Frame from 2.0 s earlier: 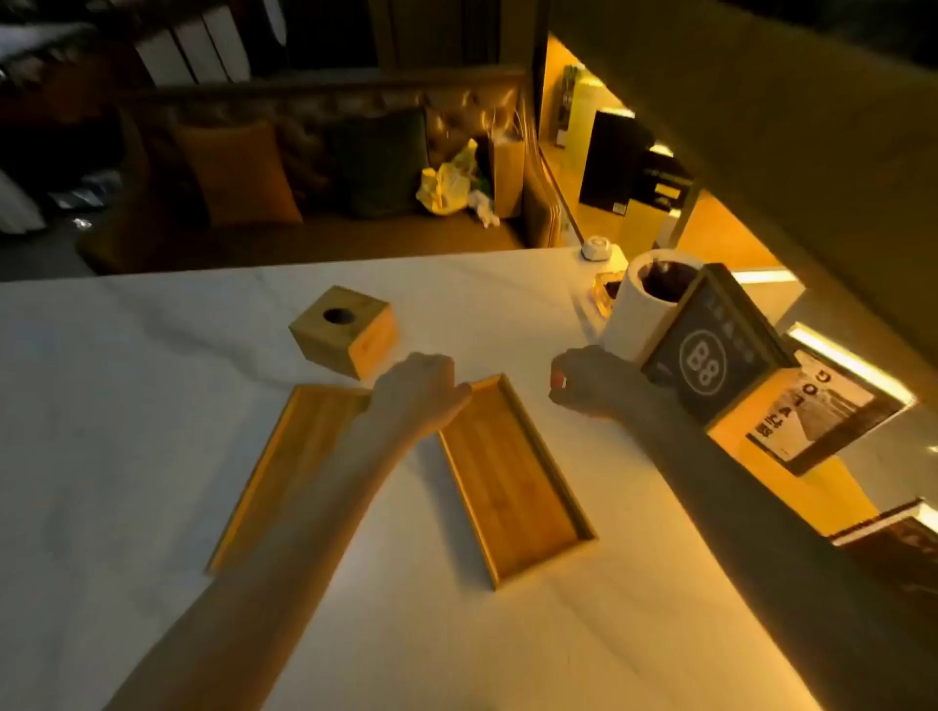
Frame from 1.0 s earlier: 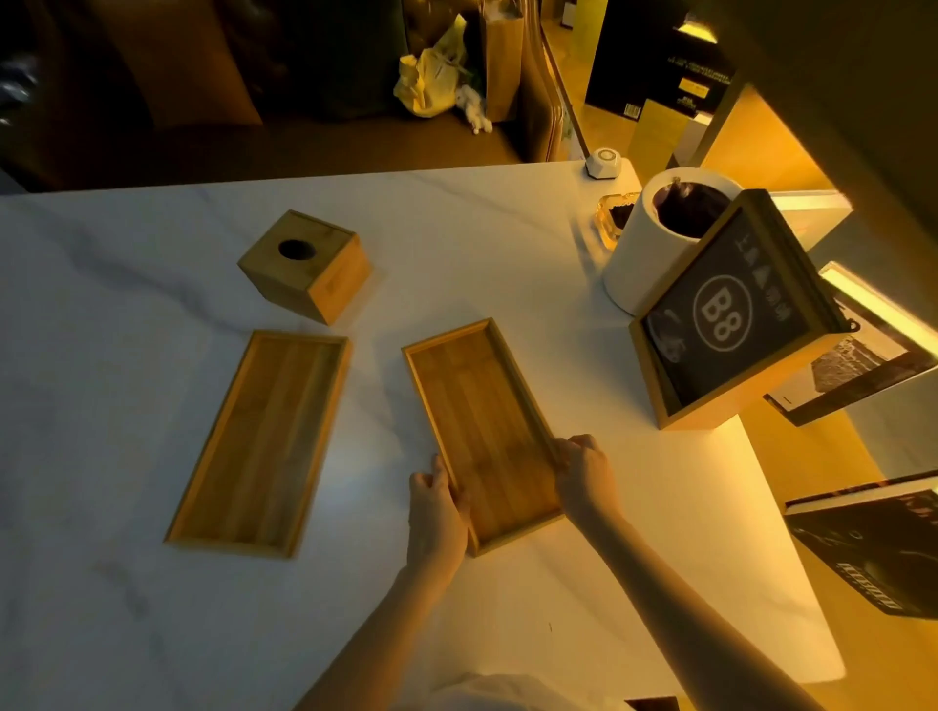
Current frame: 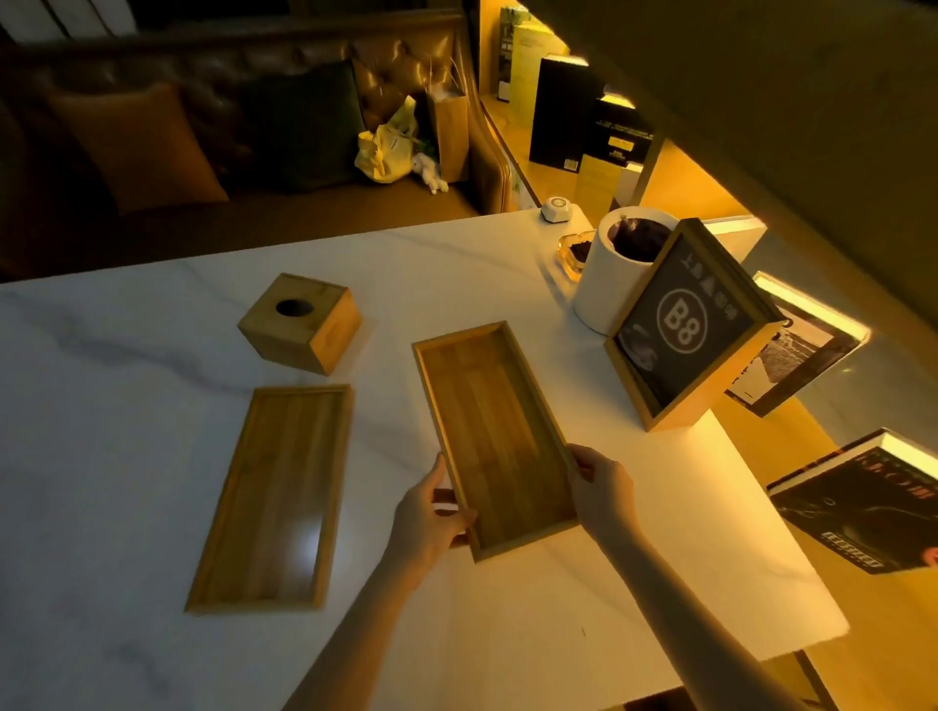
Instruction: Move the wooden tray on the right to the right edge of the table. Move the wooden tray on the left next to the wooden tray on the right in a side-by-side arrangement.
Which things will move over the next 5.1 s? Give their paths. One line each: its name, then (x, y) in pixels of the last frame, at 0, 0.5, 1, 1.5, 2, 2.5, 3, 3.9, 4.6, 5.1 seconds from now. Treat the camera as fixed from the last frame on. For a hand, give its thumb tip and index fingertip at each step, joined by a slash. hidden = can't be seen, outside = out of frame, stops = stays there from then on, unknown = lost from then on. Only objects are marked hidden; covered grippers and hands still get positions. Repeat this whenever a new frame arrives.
rectangular wooden tray: (494, 437) (547, 358) stops
left hand: (475, 511)/(448, 454) (530, 421)/(505, 374) (537, 406)/(517, 368) (535, 400)/(524, 377) (531, 399)/(518, 385) (553, 421)/(524, 384) (553, 434)/(524, 392) (529, 411)/(520, 417) (269, 444)/(276, 461) (227, 526)/(213, 508)
right hand: (572, 458)/(556, 447) (621, 388)/(608, 372) (613, 398)/(614, 374) (609, 399)/(609, 368) (605, 402)/(607, 370) (598, 452)/(602, 414) (612, 445)/(619, 415) (585, 409)/(585, 415) (362, 432)/(364, 435) (308, 520)/(335, 476)

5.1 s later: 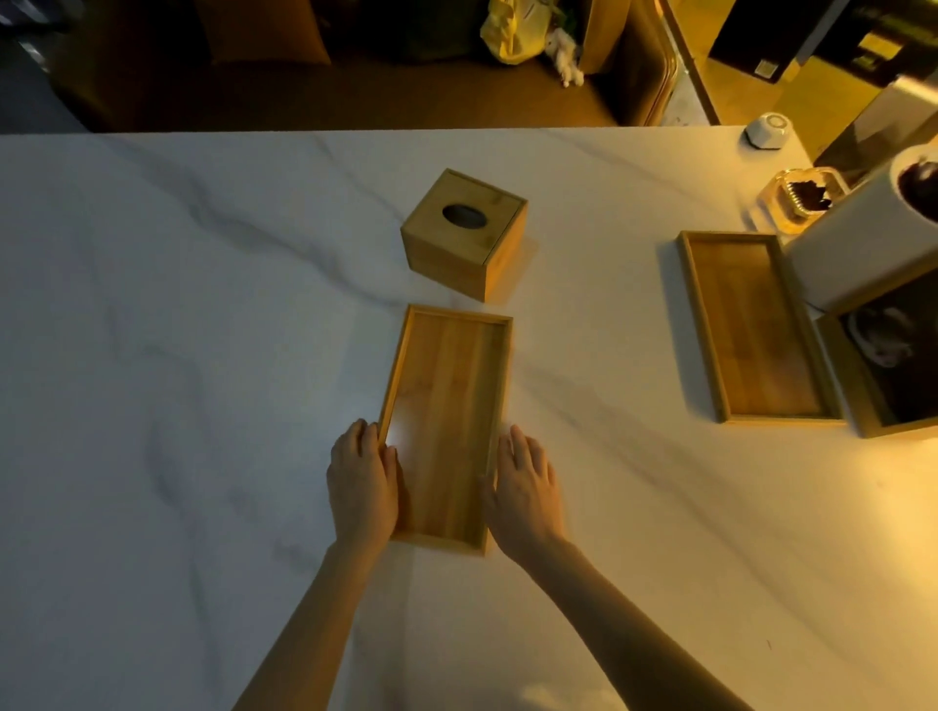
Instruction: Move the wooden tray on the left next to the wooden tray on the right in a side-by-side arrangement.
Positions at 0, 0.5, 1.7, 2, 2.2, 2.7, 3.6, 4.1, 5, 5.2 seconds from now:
rectangular wooden tray: (443, 422) (451, 427) (628, 305) (622, 304) (618, 305) (621, 315) (635, 313) (642, 313) stops
left hand: (388, 451)/(370, 428) (390, 448)/(384, 422) (585, 310)/(573, 298) (581, 302)/(568, 286) (578, 306)/(564, 290) (582, 320)/(569, 308) (598, 357)/(578, 330) (610, 433)/(574, 381) (628, 427)/(599, 385) (634, 411)/(603, 371)
right hand: (480, 466)/(503, 422) (499, 473)/(504, 436) (687, 340)/(680, 313) (674, 333)/(671, 314) (673, 334)/(669, 315) (674, 351)/(676, 328) (696, 361)/(697, 334) (662, 452)/(690, 405) (710, 456)/(710, 403) (695, 455)/(704, 404)

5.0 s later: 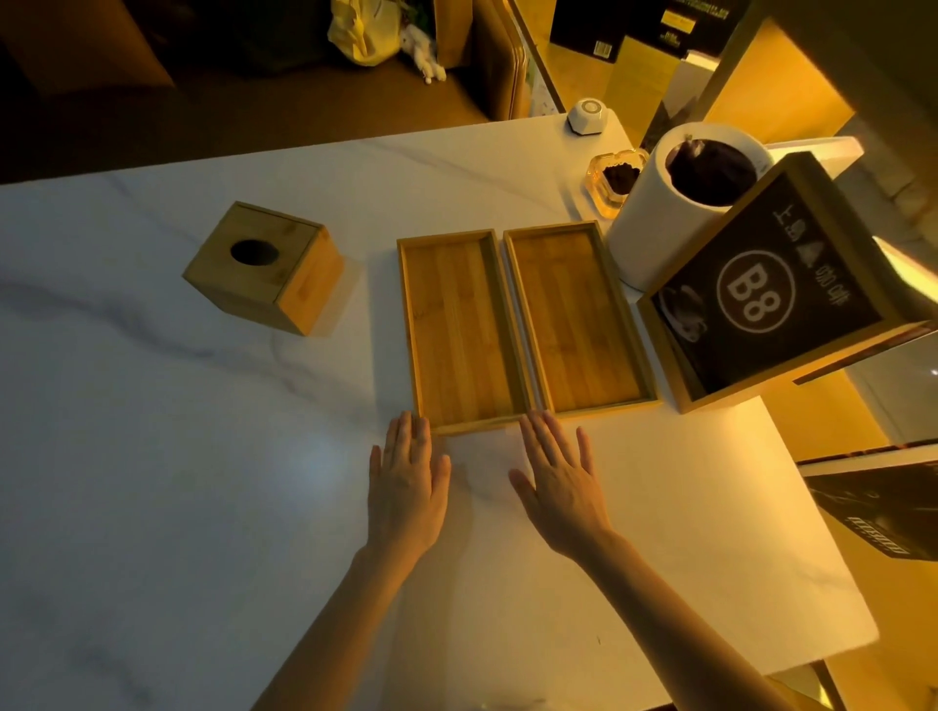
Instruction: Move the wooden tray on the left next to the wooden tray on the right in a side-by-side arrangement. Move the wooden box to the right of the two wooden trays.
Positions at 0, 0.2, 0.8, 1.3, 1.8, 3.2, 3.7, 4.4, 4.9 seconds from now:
wooden tissue box: (264, 265) (264, 265) (264, 265) (264, 265) (264, 265) (264, 266) (267, 246) (527, 354) (682, 501)
left hand: (445, 449)/(418, 408) (451, 430)/(423, 392) (461, 435)/(431, 397) (466, 439)/(432, 398) (463, 434)/(433, 398) (215, 265)/(206, 269) (206, 242)/(210, 264) (475, 349)/(462, 347) (643, 494)/(613, 473)
right hand: (506, 471)/(522, 409) (510, 466)/(521, 409) (521, 471)/(533, 417) (528, 461)/(536, 411) (530, 454)/(533, 410) (300, 245)/(313, 240) (308, 219)/(331, 223) (599, 351)/(607, 322) (764, 524)/(769, 485)

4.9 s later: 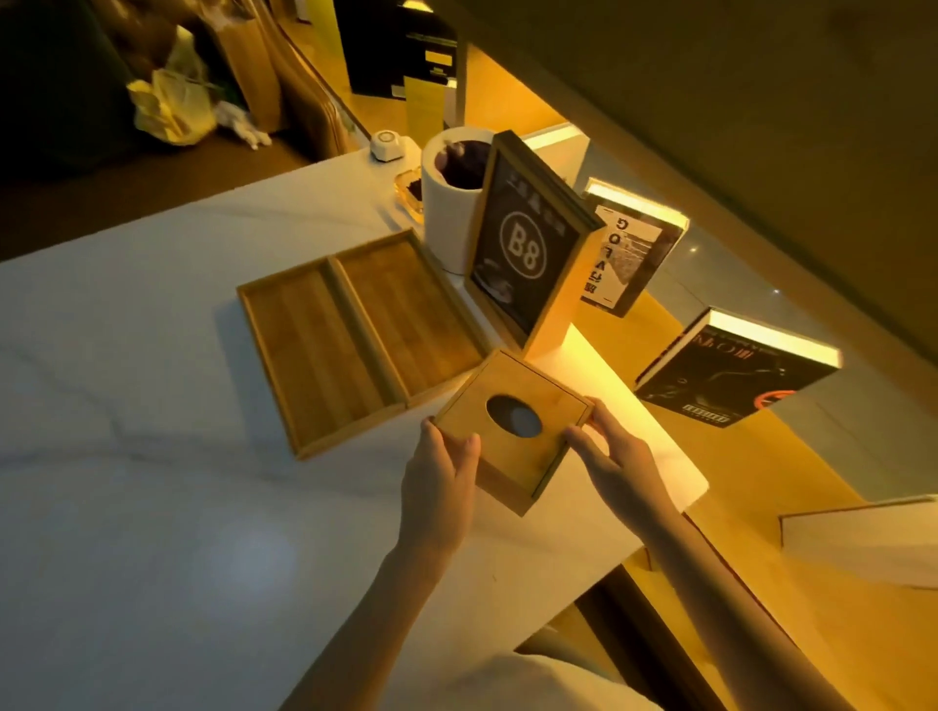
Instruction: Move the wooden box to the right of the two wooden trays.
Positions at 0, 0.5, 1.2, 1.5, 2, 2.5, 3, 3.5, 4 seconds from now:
wooden tissue box: (511, 427) (544, 437) (547, 434) (542, 430) (544, 422) (561, 387) (576, 367) (581, 364) (583, 365)
left hand: (470, 429)/(451, 424) (506, 457)/(478, 431) (546, 474)/(477, 431) (527, 447)/(476, 398) (540, 455)/(493, 401) (550, 415)/(515, 361) (569, 396)/(532, 343) (576, 394)/(536, 341) (576, 394)/(536, 342)
right hand: (565, 418)/(571, 389) (595, 429)/(603, 401) (594, 444)/(611, 397) (582, 467)/(612, 418) (569, 472)/(588, 425) (585, 438)/(602, 392) (599, 414)/(616, 373) (605, 410)/(623, 368) (606, 409)/(625, 367)

